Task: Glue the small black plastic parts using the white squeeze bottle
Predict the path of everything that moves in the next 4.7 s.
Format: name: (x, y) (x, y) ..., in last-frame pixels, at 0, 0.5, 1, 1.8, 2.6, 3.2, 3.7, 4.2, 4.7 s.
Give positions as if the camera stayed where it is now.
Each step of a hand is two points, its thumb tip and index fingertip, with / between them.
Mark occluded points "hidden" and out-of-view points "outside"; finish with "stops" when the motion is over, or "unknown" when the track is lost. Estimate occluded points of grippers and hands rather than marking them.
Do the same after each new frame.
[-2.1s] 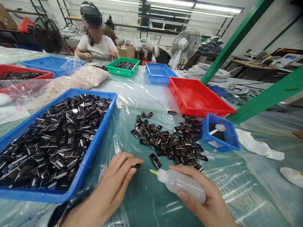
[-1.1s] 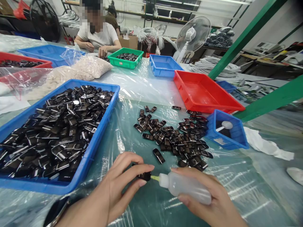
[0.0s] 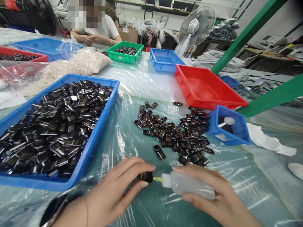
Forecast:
white squeeze bottle with yellow nozzle: (189, 185) (189, 184) (189, 181) (187, 180) (172, 154) stops
small black plastic part: (146, 177) (145, 173) (146, 170) (146, 173) (124, 145) (130, 157) (139, 176) (141, 183) (85, 129)
left hand: (144, 180)/(155, 169) (143, 180)/(152, 171) (140, 172)/(152, 163) (140, 174)/(152, 168) (123, 149)/(128, 140) (128, 161)/(135, 152) (131, 174)/(146, 169) (133, 182)/(147, 177) (80, 143)/(83, 118)
right hand: (180, 194)/(174, 172) (177, 190)/(174, 169) (180, 189)/(176, 167) (180, 190)/(174, 169) (165, 175)/(163, 176) (145, 165)/(141, 166) (148, 178)/(152, 177) (150, 188)/(154, 183) (181, 175)/(186, 168)

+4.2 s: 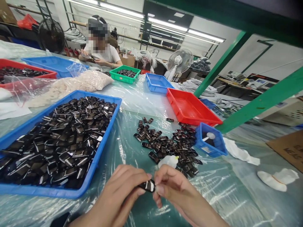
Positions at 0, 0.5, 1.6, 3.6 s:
white squeeze bottle with yellow nozzle: (169, 162) (169, 162) (175, 168) hidden
small black plastic part: (147, 185) (107, 139) hidden hidden
small black plastic part: hidden hidden (143, 158) (136, 176)
left hand: (139, 187)/(152, 179) (103, 149)/(107, 130) (145, 156)/(143, 153) (146, 170)/(142, 181)
right hand: (156, 186)/(157, 184) (177, 176)/(180, 170) (170, 170)/(166, 159) unknown

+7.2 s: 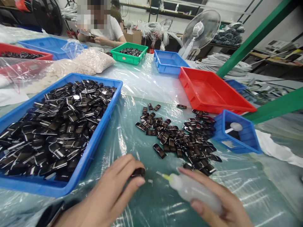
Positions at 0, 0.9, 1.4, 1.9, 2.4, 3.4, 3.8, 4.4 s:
white squeeze bottle with yellow nozzle: (194, 192) (180, 166) (180, 166) (180, 166) (180, 166) (180, 166) (176, 163) (177, 164)
small black plastic part: (139, 172) (137, 170) (144, 185) (148, 199) (150, 203) hidden hidden hidden
left hand: (143, 175)/(146, 176) (137, 171)/(141, 183) (144, 190)/(153, 188) (151, 205)/(159, 196) (152, 214)/(158, 196) (108, 131)/(96, 110) (134, 135)/(140, 125) (94, 127)/(98, 111)
right hand: (188, 198)/(182, 173) (153, 181)/(143, 178) (158, 186)/(152, 185) (158, 207)/(162, 205) (163, 207)/(165, 205) (195, 180)/(220, 163) (175, 168)/(175, 155) (177, 171)/(174, 156)

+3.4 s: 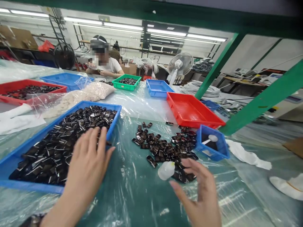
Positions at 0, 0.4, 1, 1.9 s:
left hand: (113, 144)/(105, 129) (131, 150)/(136, 141) (102, 141)/(105, 130) (136, 156)/(139, 157)
right hand: (174, 178)/(187, 161) (164, 174)/(164, 164) stops

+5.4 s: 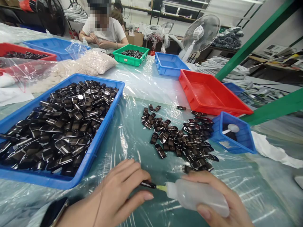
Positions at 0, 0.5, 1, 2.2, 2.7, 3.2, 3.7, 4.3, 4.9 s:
white squeeze bottle with yellow nozzle: hidden (199, 195) hidden (173, 164) (173, 164) (173, 164) (173, 164) (173, 164) (171, 158)
small black plastic part: (148, 184) (148, 181) (149, 182) (125, 149) (127, 158) (129, 167) (135, 183) (140, 196) hidden
small black plastic part: (154, 138) (154, 138) (154, 138) (154, 138) (154, 138) (154, 138) (154, 138) (154, 138) (148, 143)
left hand: (151, 191)/(151, 186) (146, 187)/(154, 172) (144, 188)/(153, 173) (125, 152)/(132, 147) (126, 161)/(135, 157) (127, 173)/(138, 159) (131, 184)/(145, 172) (128, 202)/(148, 182) (154, 151)/(154, 141)

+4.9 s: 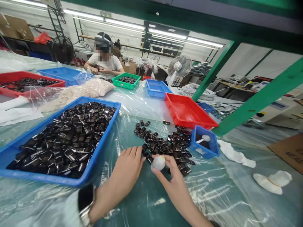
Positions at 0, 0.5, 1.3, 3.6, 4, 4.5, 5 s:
white squeeze bottle with yellow nozzle: (158, 164) (164, 168) (172, 181) (170, 188) (169, 186) (169, 186) (163, 167)
small black plastic part: (140, 152) (136, 156) (135, 164) hidden (138, 183) (138, 183) (128, 158)
left hand: (144, 156)/(144, 149) (138, 156)/(139, 158) (135, 165)/(143, 161) unknown
right hand: (156, 166)/(158, 158) (162, 170)/(162, 160) (165, 180)/(164, 168) (162, 195)/(159, 172) (163, 191)/(159, 171) (165, 190)/(160, 172) (161, 168)/(160, 157)

